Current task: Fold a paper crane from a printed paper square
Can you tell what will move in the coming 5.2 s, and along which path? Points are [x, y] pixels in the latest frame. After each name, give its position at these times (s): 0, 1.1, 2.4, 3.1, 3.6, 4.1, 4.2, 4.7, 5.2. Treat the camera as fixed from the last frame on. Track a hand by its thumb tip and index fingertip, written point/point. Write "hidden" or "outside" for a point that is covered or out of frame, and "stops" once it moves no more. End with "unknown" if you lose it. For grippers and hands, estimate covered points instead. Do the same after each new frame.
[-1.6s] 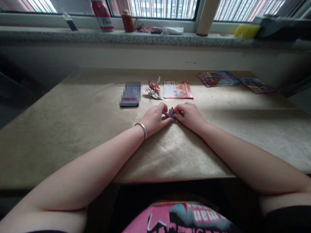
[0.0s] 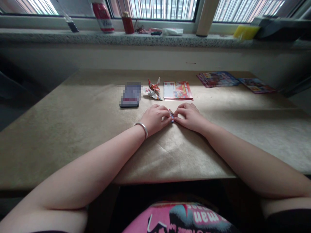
right hand: [174, 118]/[174, 118] [172, 125]/[176, 121] [176, 120]/[175, 116] [176, 121]/[176, 119] [174, 121]/[175, 122] [175, 116]/[177, 118] stops

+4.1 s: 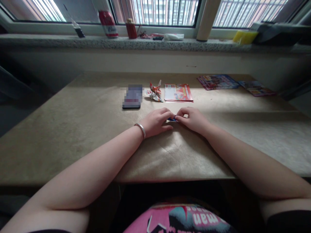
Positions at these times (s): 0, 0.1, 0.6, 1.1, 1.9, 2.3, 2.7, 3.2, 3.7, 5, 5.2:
blue printed paper crane: [173, 118] [173, 118] [172, 121] [174, 121] [173, 121] [172, 120] [172, 120] [171, 114] [171, 113] [168, 113] [169, 111]
left hand: [171, 125]/[173, 119] [172, 125]/[174, 120] [171, 119]/[169, 120] [172, 121]/[171, 121] [171, 124]/[170, 126] [171, 122]/[169, 119] [170, 122]/[169, 119] [170, 117]/[167, 116] [170, 116]/[168, 117] [169, 110]/[170, 112] [172, 116]/[171, 117]
right hand: [175, 118]/[177, 120] [176, 117]/[177, 119] [174, 118]/[176, 122] [174, 118]/[175, 119] [175, 123]/[177, 124] [174, 123]/[173, 118] [175, 123]/[175, 119] [174, 118]/[176, 119] [172, 119]/[175, 121] [170, 117]/[168, 122] [171, 116]/[169, 121]

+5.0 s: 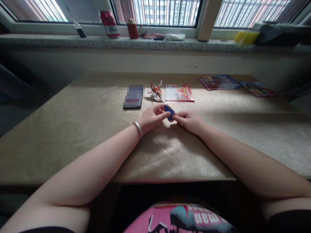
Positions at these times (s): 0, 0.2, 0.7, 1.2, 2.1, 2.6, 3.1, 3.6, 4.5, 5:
blue printed paper crane: [170, 113] [170, 111] [171, 113] [170, 113] [171, 115] [173, 118] stops
left hand: [170, 110]/[171, 112] [173, 116]/[172, 117] [171, 114]/[170, 119] [173, 111]/[173, 113] [178, 110]/[172, 113] [180, 114]/[175, 117] [181, 116]/[175, 119] [182, 118]/[175, 119] [181, 118]/[175, 119] [179, 116]/[174, 119]
right hand: [172, 117]/[169, 122] [172, 116]/[170, 121] [172, 119]/[176, 122] [168, 121]/[170, 123] [175, 110]/[173, 109] [175, 113]/[175, 111] [177, 114]/[179, 115] [179, 117]/[179, 117] [180, 117]/[179, 118] [179, 115]/[179, 116]

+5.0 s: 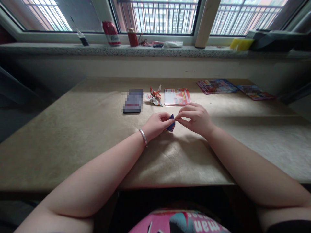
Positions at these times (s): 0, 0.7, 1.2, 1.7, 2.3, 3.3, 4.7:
blue printed paper crane: [172, 124] [170, 123] [170, 122] [169, 121] [169, 119] [173, 114] [172, 113]
left hand: [178, 121]/[173, 123] [177, 119]/[173, 122] [176, 119]/[172, 121] [176, 118]/[172, 120] [174, 121]/[171, 120] [177, 118]/[174, 116] [176, 117]/[171, 111]

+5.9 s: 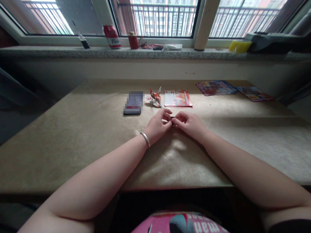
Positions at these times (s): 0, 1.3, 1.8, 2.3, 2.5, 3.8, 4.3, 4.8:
blue printed paper crane: [173, 120] [173, 117] [173, 117] [174, 115] [173, 117] [172, 116] stops
left hand: [173, 122]/[172, 116] [172, 118]/[168, 120] [173, 117]/[169, 115] [174, 115]/[169, 114] [175, 118]/[170, 117] [173, 114]/[172, 115] [170, 111]/[169, 113] [169, 111]/[168, 114]
right hand: [172, 120]/[174, 123] [175, 118]/[176, 119] [175, 117]/[177, 117] [174, 114]/[180, 116] [171, 116]/[175, 118] [174, 115]/[175, 116] [175, 114]/[173, 111] [176, 114]/[174, 112]

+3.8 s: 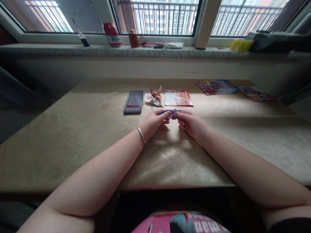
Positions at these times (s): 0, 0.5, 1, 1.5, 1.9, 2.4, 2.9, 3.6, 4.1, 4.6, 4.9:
right hand: [175, 114]/[176, 115] [176, 113]/[174, 110] [177, 113]/[174, 110] [177, 110]/[176, 110] [176, 111]/[175, 111] [177, 110]/[177, 109] [175, 112]/[175, 113] [178, 108]/[176, 112] [178, 112]/[176, 113] [177, 111]/[176, 113] [176, 110]/[175, 113]

